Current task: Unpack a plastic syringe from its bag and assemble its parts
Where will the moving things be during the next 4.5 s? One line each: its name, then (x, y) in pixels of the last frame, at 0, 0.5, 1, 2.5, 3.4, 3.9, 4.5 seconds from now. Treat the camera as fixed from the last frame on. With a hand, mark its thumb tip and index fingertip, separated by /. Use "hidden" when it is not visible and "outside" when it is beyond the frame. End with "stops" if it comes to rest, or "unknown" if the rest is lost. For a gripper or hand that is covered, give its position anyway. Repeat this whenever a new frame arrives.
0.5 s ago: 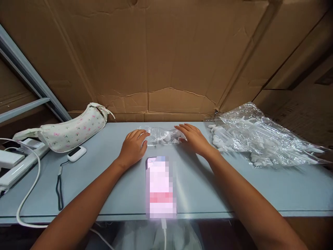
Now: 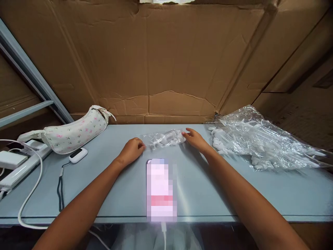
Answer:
clear plastic bag: (163, 138) (166, 136) (172, 133) (171, 131) (161, 164) (161, 164) (171, 167)
white syringe plunger with cap: (150, 142) (149, 143) (137, 140) hidden hidden hidden hidden
left hand: (145, 146)/(146, 149) (151, 150)/(149, 134) (128, 142)/(131, 141) (143, 145)/(146, 136) (159, 151)/(159, 131) (156, 149)/(152, 131) (158, 147)/(160, 134)
right hand: (182, 133)/(184, 129) (183, 129)/(183, 124) (191, 123)/(193, 124) (201, 116)/(203, 114) (170, 137)/(165, 130) (173, 133)/(169, 129) (169, 140)/(161, 135)

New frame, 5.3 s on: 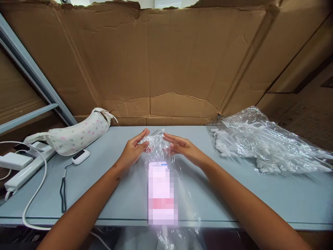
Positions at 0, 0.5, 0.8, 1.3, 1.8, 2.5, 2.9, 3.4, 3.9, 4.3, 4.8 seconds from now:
clear plastic bag: (168, 167) (162, 155) (158, 137) (164, 120) (166, 113) (157, 129) (156, 133) (156, 137) (135, 127) (125, 140) (127, 138)
clear syringe barrel: hidden hidden hidden (159, 137) (159, 137) (158, 138) (159, 139) (157, 138) (155, 138) (153, 137) (150, 137)
left hand: (151, 141)/(147, 127) (154, 146)/(146, 125) (155, 147)/(156, 135) (156, 149)/(160, 143) (157, 155)/(161, 140) (156, 148)/(157, 138) (154, 142)/(155, 143) (155, 149)/(152, 131) (129, 144)/(130, 124) (119, 149)/(120, 135) (131, 145)/(133, 137)
right hand: (170, 144)/(165, 133) (172, 141)/(167, 129) (172, 142)/(165, 133) (179, 135)/(174, 125) (184, 129)/(171, 129) (170, 144)/(165, 141) (169, 142)/(167, 137) (168, 151)/(161, 133) (170, 148)/(161, 135) (155, 144)/(145, 138) (150, 142)/(146, 143)

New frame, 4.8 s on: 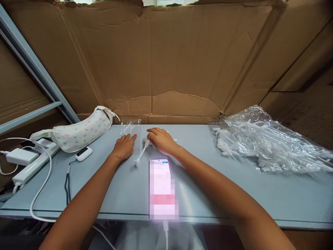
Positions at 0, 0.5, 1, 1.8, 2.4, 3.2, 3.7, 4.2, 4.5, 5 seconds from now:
clear syringe barrel: (151, 135) (149, 134) (157, 138) (160, 144) (163, 140) (164, 138) (167, 138) (170, 138) (171, 136) (182, 126)
white syringe plunger with cap: (142, 153) (142, 157) (190, 122) (197, 138) (199, 135) (197, 135) (199, 133) (205, 130) (205, 129) (219, 125)
left hand: (133, 142)/(135, 135) (135, 144)/(137, 138) (155, 147)/(151, 135) (145, 137)/(145, 151) (148, 135)/(146, 144) (147, 134)/(149, 144) (149, 133)/(144, 148) (148, 135)/(145, 147) (151, 138)/(152, 141) (160, 146)/(152, 154)
right hand: (151, 140)/(147, 140) (148, 144)/(144, 146) (171, 129)/(170, 128) (179, 139)/(176, 142) (181, 137)/(177, 137) (185, 132)/(182, 134) (187, 131)/(184, 133) (191, 129)/(188, 131) (192, 127)/(190, 128) (204, 120)/(201, 122)

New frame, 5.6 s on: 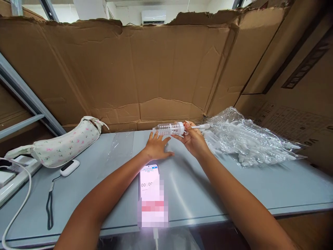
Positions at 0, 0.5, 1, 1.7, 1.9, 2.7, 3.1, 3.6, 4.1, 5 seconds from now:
clear syringe barrel: (169, 129) (167, 131) (165, 132) (167, 131) (167, 131) (166, 132) (167, 131) (168, 131) (166, 133) (156, 128)
white syringe plunger with cap: (197, 127) (195, 128) (192, 130) (194, 129) (195, 129) (193, 130) (194, 129) (195, 128) (193, 130) (186, 131)
bunch of white nozzle tips: (160, 149) (163, 150) (157, 151) (146, 154) stops
left hand: (174, 155)/(170, 140) (164, 151)/(167, 152) (169, 159)/(176, 157) (176, 151)/(178, 153) (168, 150)/(170, 152) (158, 152)/(160, 151) (165, 152)/(168, 151) (169, 155)/(173, 156) (162, 156)/(163, 159) (147, 128)/(148, 127)

